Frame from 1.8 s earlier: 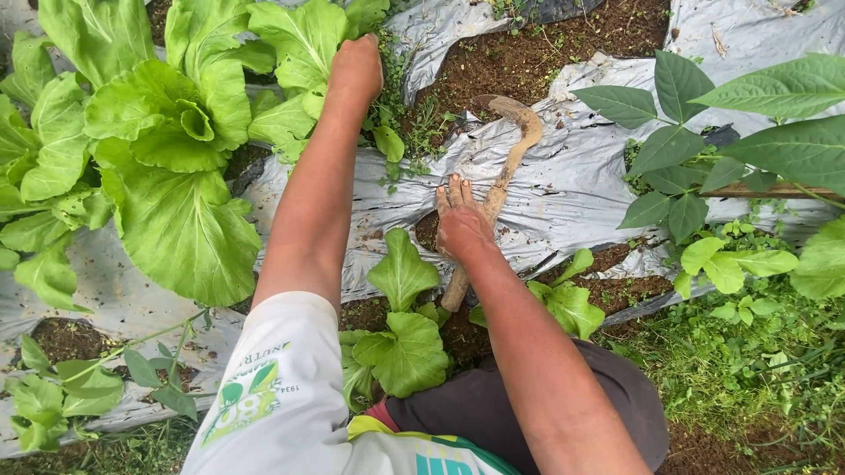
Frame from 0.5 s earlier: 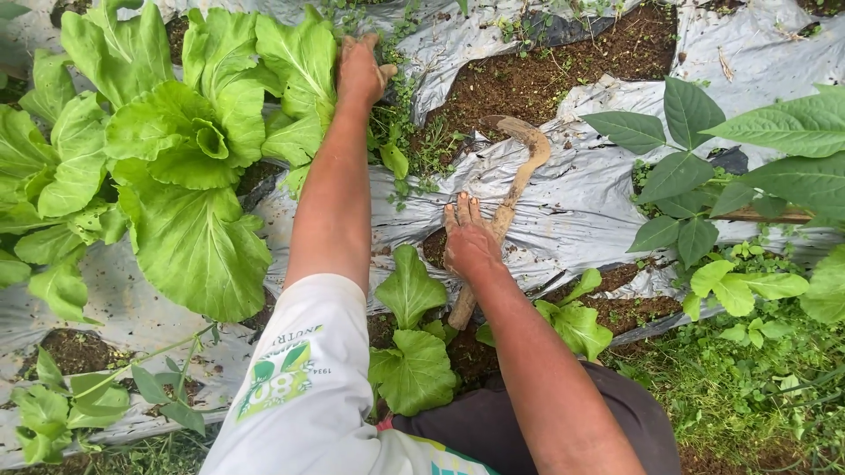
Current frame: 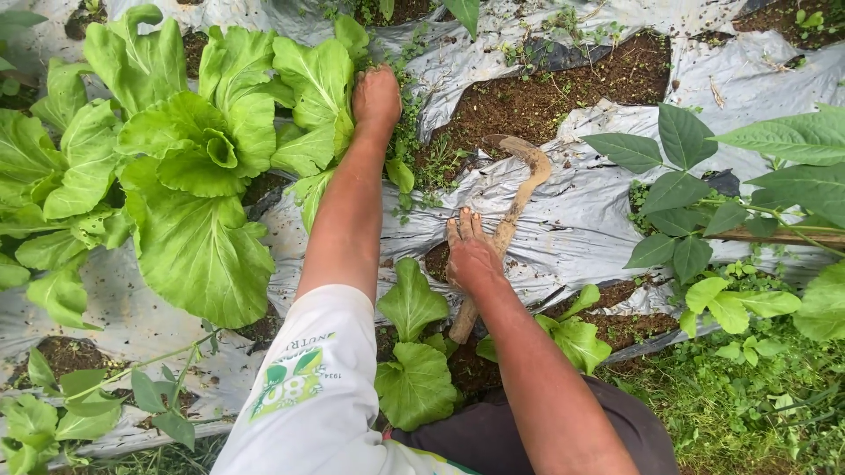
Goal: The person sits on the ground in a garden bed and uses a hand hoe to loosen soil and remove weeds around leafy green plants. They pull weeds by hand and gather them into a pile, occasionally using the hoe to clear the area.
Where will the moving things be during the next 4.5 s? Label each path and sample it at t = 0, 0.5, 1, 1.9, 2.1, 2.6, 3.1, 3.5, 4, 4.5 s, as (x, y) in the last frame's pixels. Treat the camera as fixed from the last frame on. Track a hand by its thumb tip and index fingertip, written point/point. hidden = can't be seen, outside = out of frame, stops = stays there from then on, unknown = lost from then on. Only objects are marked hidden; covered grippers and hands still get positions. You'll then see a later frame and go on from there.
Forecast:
left hand: (380, 92)/(383, 82) (379, 83)/(393, 96) (369, 96)/(388, 63) (378, 94)/(377, 77) (383, 84)/(386, 63) (380, 82)/(385, 96) (389, 85)/(389, 74) (415, 89)/(405, 89) (404, 67)/(395, 62) (351, 73)/(344, 46)

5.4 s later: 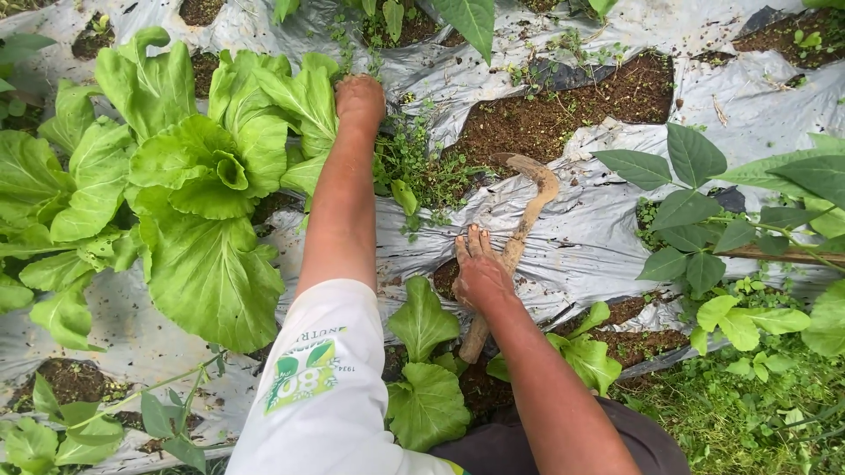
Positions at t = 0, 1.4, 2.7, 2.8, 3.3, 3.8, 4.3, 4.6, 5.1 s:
left hand: (370, 99)/(363, 82) (367, 96)/(363, 97) (424, 108)/(421, 106) (392, 88)/(387, 74) (348, 79)/(331, 61) (347, 83)/(346, 72) (342, 89)/(343, 80) (347, 89)/(352, 82) (383, 82)/(378, 82)
right hand: (478, 283)/(458, 239) (455, 287)/(458, 246) (456, 289)/(461, 246) (456, 287)/(460, 245) (456, 290)/(457, 244) (472, 285)/(458, 240) (476, 284)/(459, 242) (469, 286)/(460, 242) (455, 300)/(463, 251)

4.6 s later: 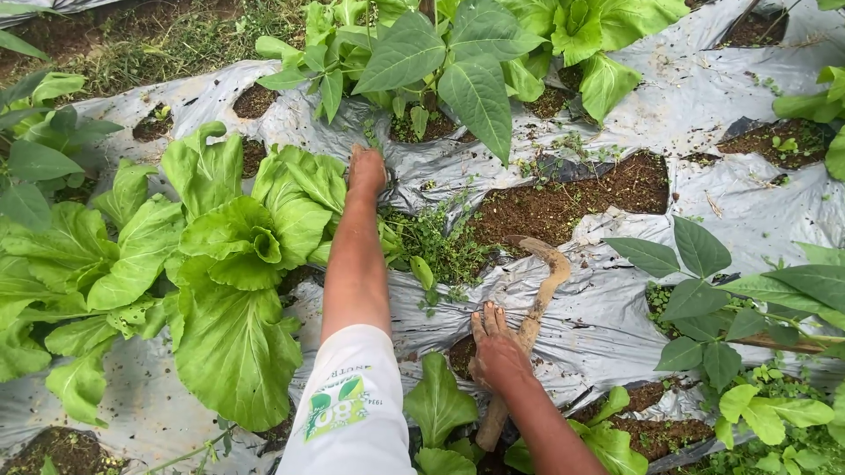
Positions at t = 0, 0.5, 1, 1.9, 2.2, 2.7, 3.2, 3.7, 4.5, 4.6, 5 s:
left hand: (372, 172)/(377, 166) (407, 168)/(402, 168) (412, 191)/(412, 181) (387, 202)/(388, 204) (389, 206)/(385, 207) (393, 208)/(392, 208) (403, 218)/(402, 217) (405, 243)/(408, 236) (412, 251)/(413, 245) (413, 256)/(415, 246) (417, 262)/(416, 239)
right hand: (484, 361)/(474, 316) (470, 375)/(477, 325) (473, 367)/(477, 319) (468, 371)/(474, 325) (463, 375)/(474, 335) (464, 368)/(471, 320) (463, 368)/(472, 321) (467, 369)/(471, 322) (469, 365)/(473, 321) (470, 364)/(472, 319) (468, 362)/(472, 314)

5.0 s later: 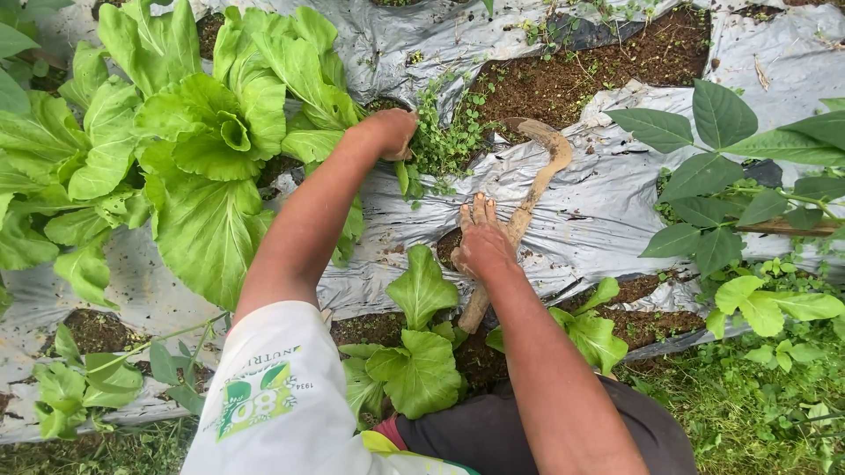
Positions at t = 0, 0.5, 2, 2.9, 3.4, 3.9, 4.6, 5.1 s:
bunch of small green weeds: (445, 136) (445, 136) (445, 136) (445, 136) (445, 136) (445, 136) (480, 129) (473, 150)
left hand: (409, 156)/(408, 130) (406, 137)/(406, 138) (408, 140)/(407, 147) (424, 182)/(436, 134) (414, 141)/(419, 142) (411, 133)/(418, 130) (432, 137)/(459, 86) (428, 106)/(436, 105)
right hand: (455, 256)/(463, 209) (471, 247)/(474, 217) (468, 262)/(472, 231) (472, 265)/(476, 232) (487, 282)/(480, 241) (472, 271)/(474, 239) (495, 278)/(477, 231) (486, 259)/(480, 231)

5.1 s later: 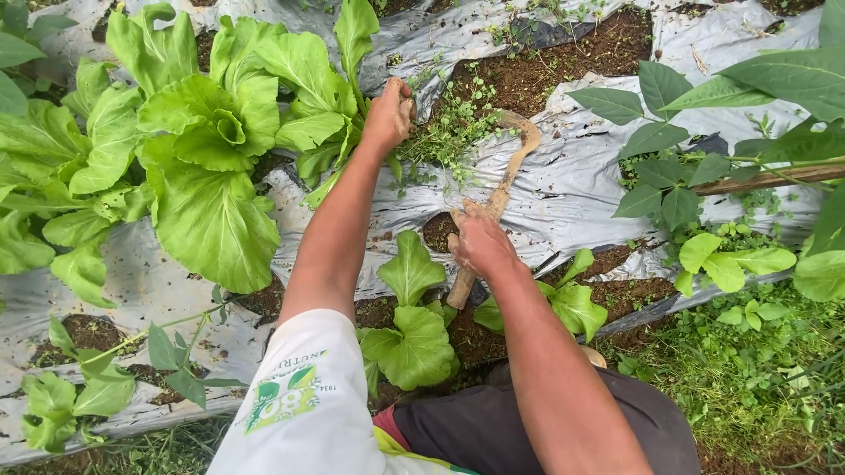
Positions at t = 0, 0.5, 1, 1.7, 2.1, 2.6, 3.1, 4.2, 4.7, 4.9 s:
bunch of small green weeds: (450, 129) (450, 129) (450, 129) (450, 129) (450, 129) (450, 129) (448, 141) (465, 139) (437, 141) (440, 157)
left hand: (405, 102)/(413, 100) (408, 129)/(401, 123) (397, 122)/(400, 115) (408, 103)/(398, 89) (407, 104)/(402, 97) (408, 103)/(403, 104) (428, 150)/(423, 148) (449, 130)/(471, 122) (421, 133)/(445, 114) (425, 155)/(457, 132)
right hand: (465, 231)/(459, 209) (454, 234)/(452, 214) (456, 243)/(454, 216) (448, 238)/(451, 218) (447, 237)/(452, 225) (448, 241)/(450, 235) (459, 251)/(448, 239) (476, 250)/(462, 246) (469, 244)/(468, 231) (469, 225)/(495, 196)

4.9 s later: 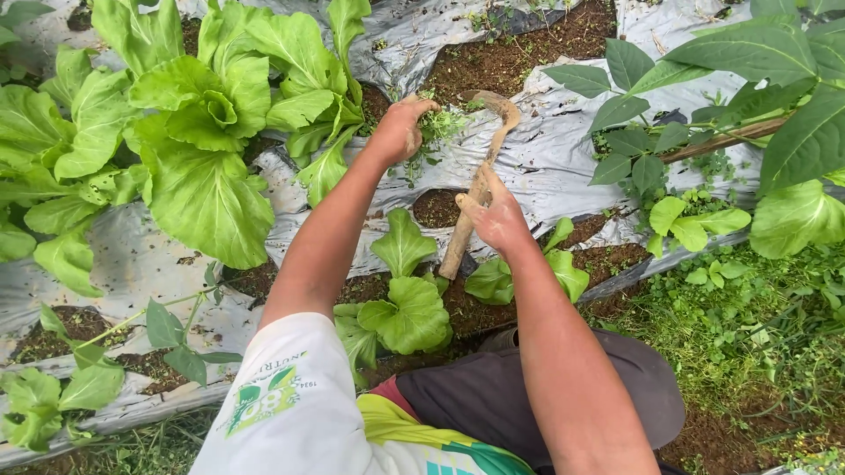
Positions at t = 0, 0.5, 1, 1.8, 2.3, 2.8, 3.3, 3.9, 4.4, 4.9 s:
bunch of small green weeds: (434, 128) (478, 203) (489, 219) (499, 213) (482, 216) (477, 209) stops
left hand: (415, 136)/(445, 113) (473, 212)/(501, 184) (466, 241)/(484, 177) (426, 186)/(428, 162) (394, 163)/(392, 146) (394, 154)/(389, 155) (393, 152)/(390, 149) (388, 152)/(382, 147) (394, 163)/(383, 151) (401, 159)/(398, 153)
right hand: (461, 195)/(484, 169) (449, 194)/(488, 146) (465, 200)/(487, 193) (479, 205)/(512, 203) (458, 207)/(506, 200) (464, 201)/(497, 197) (457, 204)/(503, 197) (459, 205)/(496, 198) (471, 211)/(502, 192) (460, 202)/(498, 195)

